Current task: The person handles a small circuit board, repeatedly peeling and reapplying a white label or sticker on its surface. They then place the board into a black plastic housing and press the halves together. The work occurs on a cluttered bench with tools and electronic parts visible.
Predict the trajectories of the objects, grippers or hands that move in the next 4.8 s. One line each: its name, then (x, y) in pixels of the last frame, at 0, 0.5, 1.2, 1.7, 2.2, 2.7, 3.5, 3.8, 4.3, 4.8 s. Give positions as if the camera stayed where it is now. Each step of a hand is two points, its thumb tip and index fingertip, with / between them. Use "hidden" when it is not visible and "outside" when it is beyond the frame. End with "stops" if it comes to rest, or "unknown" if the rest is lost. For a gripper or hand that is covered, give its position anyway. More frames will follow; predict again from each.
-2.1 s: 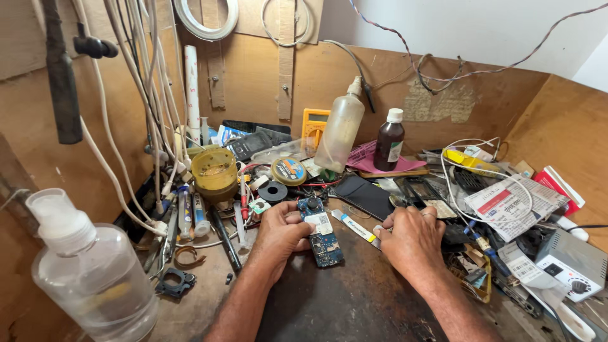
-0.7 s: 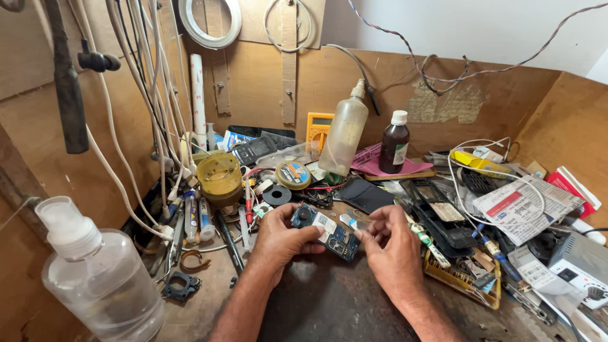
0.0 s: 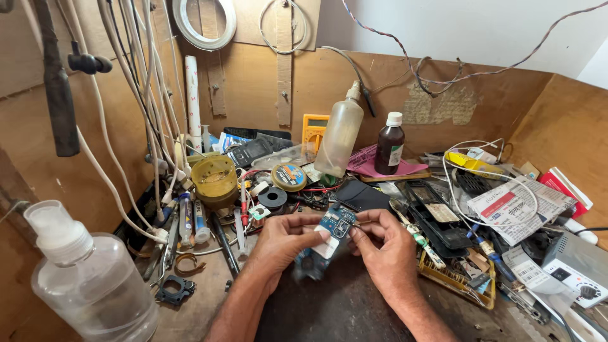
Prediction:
small white sticker-like piece: (353, 231) (350, 239) (362, 235) (366, 241) (368, 241) (372, 240) (325, 223) stops
left hand: (324, 236)/(325, 221) (316, 234)/(303, 203) (313, 223)/(307, 209) (314, 231)/(308, 199) (304, 214)/(310, 206) (306, 220)/(313, 213) stops
right hand: (354, 230)/(357, 220) (351, 237)/(351, 230) (363, 236)/(361, 227) (366, 244)/(366, 233) (370, 247)/(372, 236) (371, 243)/(376, 234) (329, 228)/(331, 220) (325, 227)/(329, 218) (323, 230)/(330, 219) (335, 230)/(337, 212)

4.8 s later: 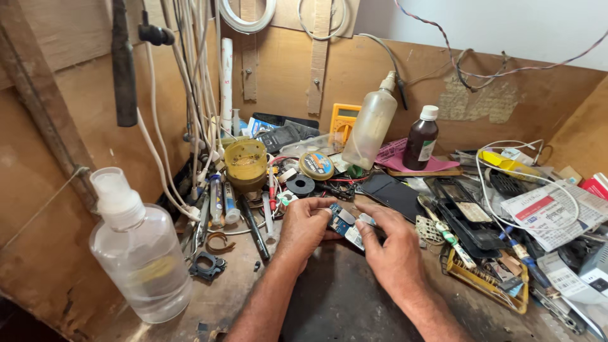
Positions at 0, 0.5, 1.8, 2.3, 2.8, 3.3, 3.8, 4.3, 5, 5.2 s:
left hand: (329, 209)/(338, 203) (334, 212)/(335, 204) (332, 211)/(335, 200) (342, 219)/(337, 205) (341, 219)/(335, 205) (338, 219)/(333, 207) (334, 215)/(332, 200) (333, 214)/(332, 200) (333, 225)/(332, 201) (334, 225)/(332, 199)
right hand: (359, 222)/(361, 204) (349, 233)/(351, 203) (366, 216)/(368, 210) (349, 217)/(353, 225) (346, 212)/(349, 224) (345, 211)/(349, 224) (347, 219)/(347, 217) (343, 218)/(346, 219) (337, 216)/(346, 221) (338, 217)/(345, 221)

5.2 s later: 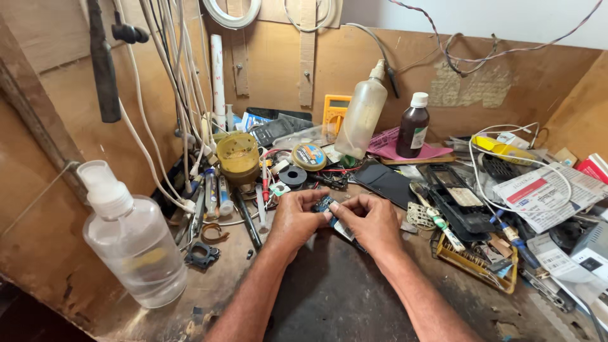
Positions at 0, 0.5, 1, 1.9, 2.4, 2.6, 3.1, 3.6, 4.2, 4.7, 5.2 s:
small blue circuit board: (340, 224) (342, 225) (338, 223) (323, 230) (339, 218) stops
small white sticker-like piece: (334, 207) (336, 207) (335, 206) (336, 221) (344, 223) (348, 217) stops
white and green cleaning brush: (437, 219) (437, 219) (437, 219) (437, 219) (437, 219) (437, 219) (429, 200) (421, 183) (377, 215) (381, 216) (384, 212)
left hand: (330, 215)/(329, 191) (332, 214)/(324, 181) (329, 216)/(321, 184) (325, 205)/(315, 181) (352, 234)/(335, 179) (348, 231)/(339, 188) (345, 230)/(337, 196) (341, 223)/(331, 185) stops
right hand: (334, 207)/(342, 212) (337, 202)/(346, 212) (337, 207)/(342, 208) (348, 199)/(357, 203) (354, 199)/(356, 198) (363, 196)/(365, 195) (401, 198)/(413, 189) (421, 196)/(424, 186) (384, 224)/(373, 210) (388, 223)/(377, 210) (386, 220)/(384, 209)

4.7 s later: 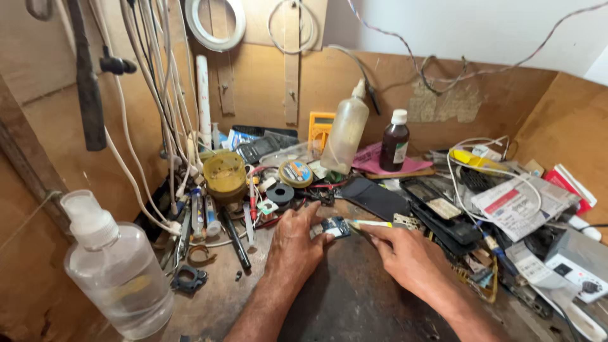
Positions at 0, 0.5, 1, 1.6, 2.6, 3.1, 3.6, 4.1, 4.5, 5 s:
white and green cleaning brush: (369, 231) (371, 226) (338, 222) (343, 219) (339, 221) (341, 221) (339, 221) (343, 221) stops
left hand: (329, 237)/(317, 202) (331, 238)/(317, 198) (326, 237)/(313, 196) (324, 236)/(314, 197) outside/(421, 322) (419, 337)/(416, 315) (340, 244)/(336, 229) (329, 236)/(319, 202) (327, 233)/(315, 197) (329, 235)/(316, 198)
right hand: (376, 237)/(364, 224) (373, 233)/(371, 222) (345, 243)/(334, 222) (347, 235)/(339, 218) (345, 234)/(342, 220) (347, 232)/(345, 217) (342, 237)/(340, 217) (347, 237)/(343, 220) stops

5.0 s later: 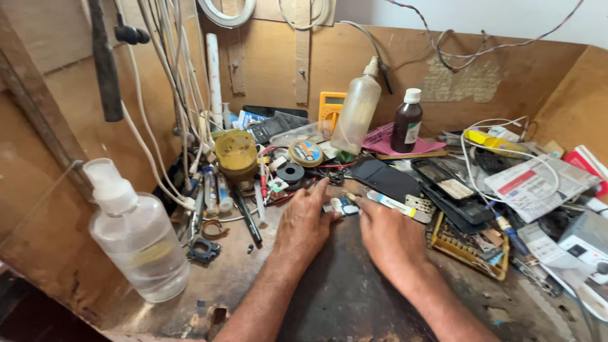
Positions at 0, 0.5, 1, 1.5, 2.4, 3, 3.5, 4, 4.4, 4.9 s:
small blue circuit board: (338, 207) (344, 205) (339, 207) (352, 208) (346, 206) stops
white and green cleaning brush: (355, 200) (345, 207) (349, 202) (357, 200) (350, 206) (352, 204) (389, 212) (394, 210) (401, 217) (380, 220)
left hand: (338, 215)/(326, 178) (334, 213)/(326, 178) (334, 215)/(325, 180) (349, 190)/(350, 156) (343, 215)/(330, 171) (340, 218)/(332, 182) stops
right hand: (359, 216)/(354, 204) (351, 218)/(346, 202) (356, 215)/(354, 202) (359, 216)/(358, 201) (359, 215)/(352, 200) (360, 223)/(353, 205) (382, 210)/(376, 198) (392, 220)/(390, 209) (393, 227)/(393, 217) (377, 220)/(375, 210)

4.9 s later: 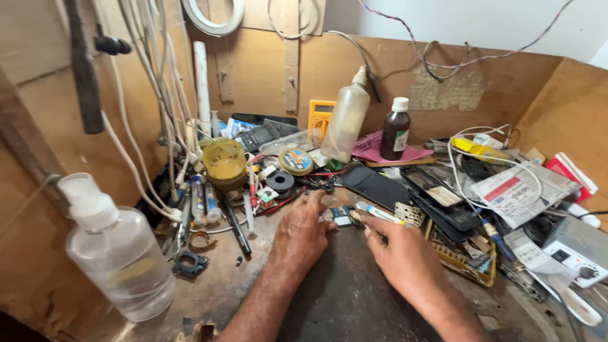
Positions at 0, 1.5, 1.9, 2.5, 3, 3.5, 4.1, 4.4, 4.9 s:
white and green cleaning brush: (371, 228) (370, 231) (355, 231) (361, 238) (332, 234) (360, 241) (372, 220) stops
left hand: (334, 224)/(323, 191) (321, 227)/(308, 188) (323, 229)/(310, 190) (308, 228)/(301, 194) (307, 228)/(298, 190) (308, 230)/(297, 194) (313, 235)/(305, 199) (316, 229)/(313, 192) (331, 230)/(326, 198)
right hand: (368, 228)/(366, 218) (360, 233)/(362, 224) (348, 236)/(348, 224) (350, 237)/(351, 222) (329, 235)/(329, 222) (352, 240)/(354, 229) (372, 231)/(379, 218) (367, 227)/(377, 215) (374, 225)/(385, 212)

